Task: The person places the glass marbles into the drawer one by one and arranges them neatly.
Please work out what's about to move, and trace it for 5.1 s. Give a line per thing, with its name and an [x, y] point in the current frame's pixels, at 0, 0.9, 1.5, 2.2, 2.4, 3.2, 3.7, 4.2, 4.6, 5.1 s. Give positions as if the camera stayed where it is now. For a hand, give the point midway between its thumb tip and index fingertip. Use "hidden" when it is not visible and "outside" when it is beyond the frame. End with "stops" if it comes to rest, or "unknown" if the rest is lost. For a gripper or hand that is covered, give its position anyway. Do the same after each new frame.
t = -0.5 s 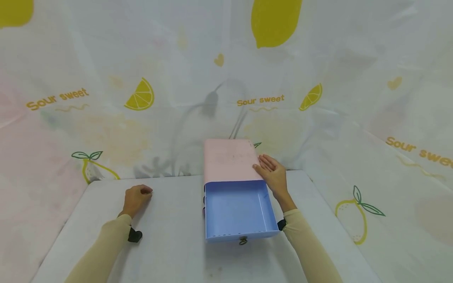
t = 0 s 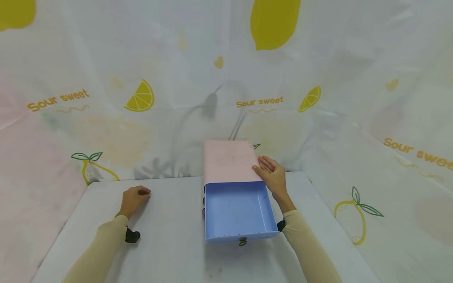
small green glass marble: hidden [162, 187] [181, 180] [207, 180] [216, 181] [238, 202] [243, 215] [247, 227] [245, 229] hidden
left hand: [145, 194] [157, 188] [178, 180] [203, 181] [210, 182] [234, 203] [242, 218] [246, 230] stops

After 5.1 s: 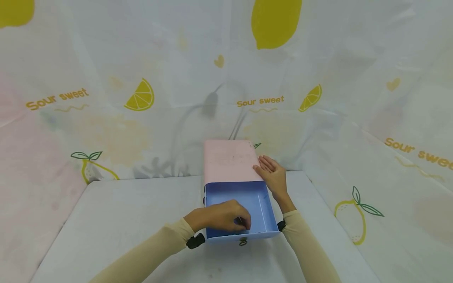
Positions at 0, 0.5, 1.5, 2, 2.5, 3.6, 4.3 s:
blue plastic drawer: [239, 213] [239, 213] [239, 213] [239, 213] [240, 213] [240, 212] [237, 195]
left hand: [244, 232] [242, 223] [233, 270] [241, 268] [245, 253] [247, 247] [241, 217]

